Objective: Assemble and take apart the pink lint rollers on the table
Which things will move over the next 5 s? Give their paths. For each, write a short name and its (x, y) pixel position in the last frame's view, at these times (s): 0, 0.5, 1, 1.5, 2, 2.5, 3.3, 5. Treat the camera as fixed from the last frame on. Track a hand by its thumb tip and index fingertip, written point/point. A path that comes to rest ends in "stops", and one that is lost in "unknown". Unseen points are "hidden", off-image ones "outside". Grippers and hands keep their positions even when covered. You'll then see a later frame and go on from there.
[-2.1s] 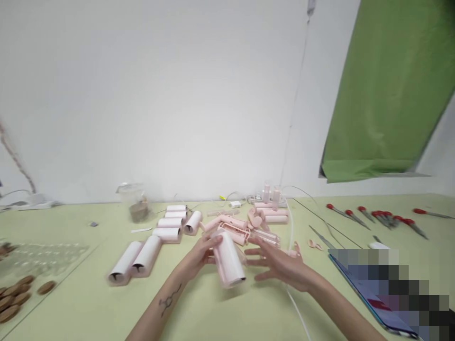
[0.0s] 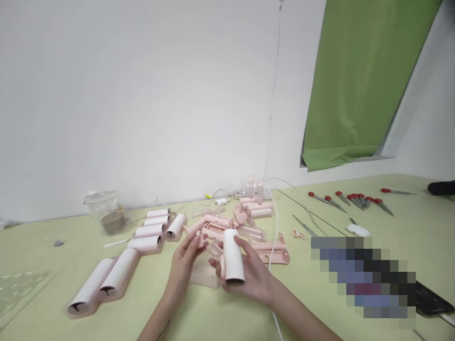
white lint roll: (233, 256) (228, 284) (229, 290) (190, 244) (212, 254) (211, 263) (201, 263) (179, 257)
pink round end cap: (200, 239) (214, 250) (214, 257) (169, 239) (196, 249) hidden hidden hidden
pink round end cap: (222, 268) (222, 305) (222, 314) (225, 262) (230, 261) (217, 274) hidden (177, 276)
black smartphone: (425, 297) (425, 297) (425, 297) hidden hidden hidden hidden (391, 284)
left hand: (201, 239)/(203, 231) (211, 250)/(218, 243) (218, 258)/(224, 250) (171, 237)/(175, 227) (199, 245)/(203, 242) (205, 249)/(212, 247) (196, 249)/(204, 250) (179, 242)/(181, 240)
right hand: (234, 237)/(220, 245) (221, 256)/(211, 277) (221, 258)/(209, 283) (224, 256)/(219, 249) (227, 255)/(221, 248) (219, 266)/(202, 255) (198, 285)/(182, 270) (409, 272)/(393, 271)

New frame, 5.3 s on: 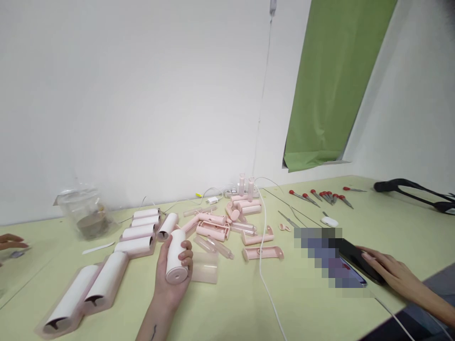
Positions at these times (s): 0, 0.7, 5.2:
right hand: (360, 255)/(356, 251) (359, 269)/(356, 254) (363, 270)/(356, 252)

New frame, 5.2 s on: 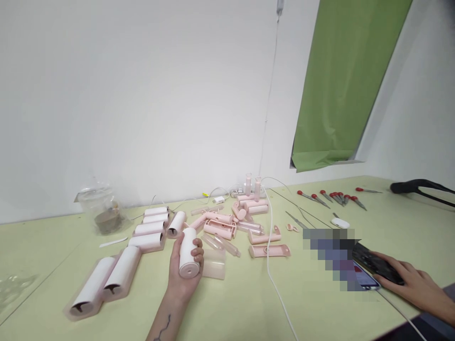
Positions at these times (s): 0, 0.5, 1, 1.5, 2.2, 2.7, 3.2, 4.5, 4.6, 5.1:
white lint roll: (189, 252) (189, 252) (189, 252) (190, 256) (198, 256) (211, 259) (211, 277) (224, 324) (222, 323) (212, 256)
pink roller frame: (219, 229) (219, 229) (219, 229) (219, 229) (212, 244) (224, 250) (221, 277) (236, 311) (234, 305) (213, 240)
pink round end cap: (189, 270) (189, 270) (190, 269) (192, 274) (208, 272) (221, 279) (208, 311) hidden hidden hidden
left hand: (187, 238)/(192, 238) (187, 238)/(192, 238) (186, 237)/(191, 239) (188, 234)/(196, 239) (191, 235)/(187, 233) (204, 237)/(200, 233) (231, 266)/(216, 240) outside/(235, 321) outside/(238, 302) (204, 277)/(186, 236)

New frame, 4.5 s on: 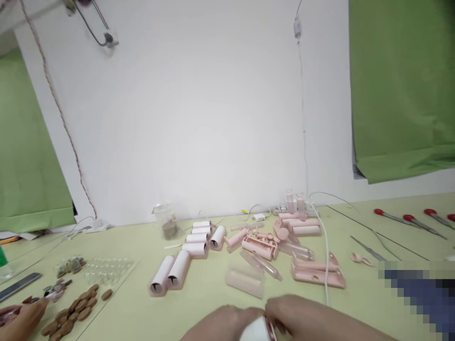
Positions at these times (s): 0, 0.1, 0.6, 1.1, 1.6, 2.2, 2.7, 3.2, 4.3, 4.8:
white lint roll: (255, 332) (251, 327) (244, 267) (244, 289) (250, 299) (252, 299) (253, 300) (253, 300) (253, 286) (253, 286)
translucent roller cover: (245, 281) (245, 281) (247, 286) (246, 294) (253, 305) (253, 304) (253, 305) (254, 305) (254, 290) (254, 290)
pink roller frame: (270, 329) (267, 321) (244, 252) (245, 277) (251, 285) (252, 286) (252, 287) (251, 287) (252, 273) (252, 273)
translucent pink handle sleeve: hidden hidden hidden hidden (247, 252) (250, 266) (250, 269) (251, 272) (244, 256) (249, 258)
left hand: outside/(268, 338) outside/(271, 319) (240, 289)/(225, 248) (242, 299)/(237, 266) (248, 311)/(237, 264) (248, 310)/(243, 281) (248, 308)/(242, 282) (249, 310)/(242, 283) (238, 252)/(226, 227) (258, 239)/(250, 253)
right hand: outside/(280, 339) outside/(274, 323) (240, 249)/(237, 246) (243, 242)/(238, 242) (240, 254)/(241, 249) (251, 261)/(245, 252) (246, 261)/(246, 260) (244, 258)/(242, 256) unknown

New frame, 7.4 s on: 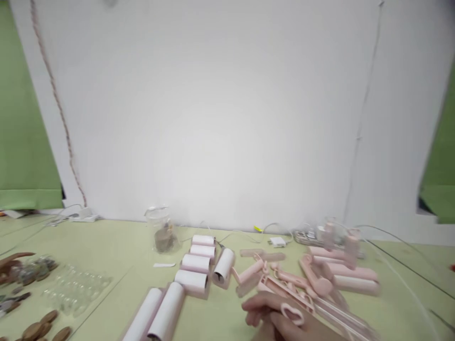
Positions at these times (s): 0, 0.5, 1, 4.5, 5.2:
pink looped roller handle: (291, 314) (290, 315) (289, 316) (388, 262) (388, 262)
white lint roll: (167, 312) (167, 312) (167, 312) (299, 316) outside
translucent roller cover: (171, 321) (171, 321) (171, 321) hidden outside
pink round end cap: hidden hidden hidden (292, 296) (274, 336)
pink round end cap: hidden hidden hidden (294, 324) outside

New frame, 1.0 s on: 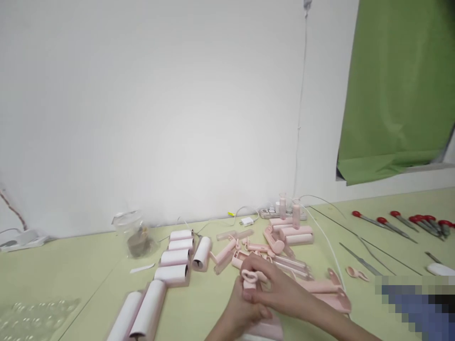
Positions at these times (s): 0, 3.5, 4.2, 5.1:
pink looped roller handle: (250, 278) (313, 221) stops
white lint roll: (149, 310) (264, 277) (257, 305) (265, 319)
translucent roller cover: (153, 320) hidden (215, 323) (215, 323)
pink round end cap: hidden (255, 264) (242, 297) (245, 304)
pink round end cap: hidden (257, 284) (254, 330) outside
right hand: (244, 294)/(242, 282) (263, 256)/(250, 262) (245, 288)/(245, 303) (249, 316)/(249, 334)

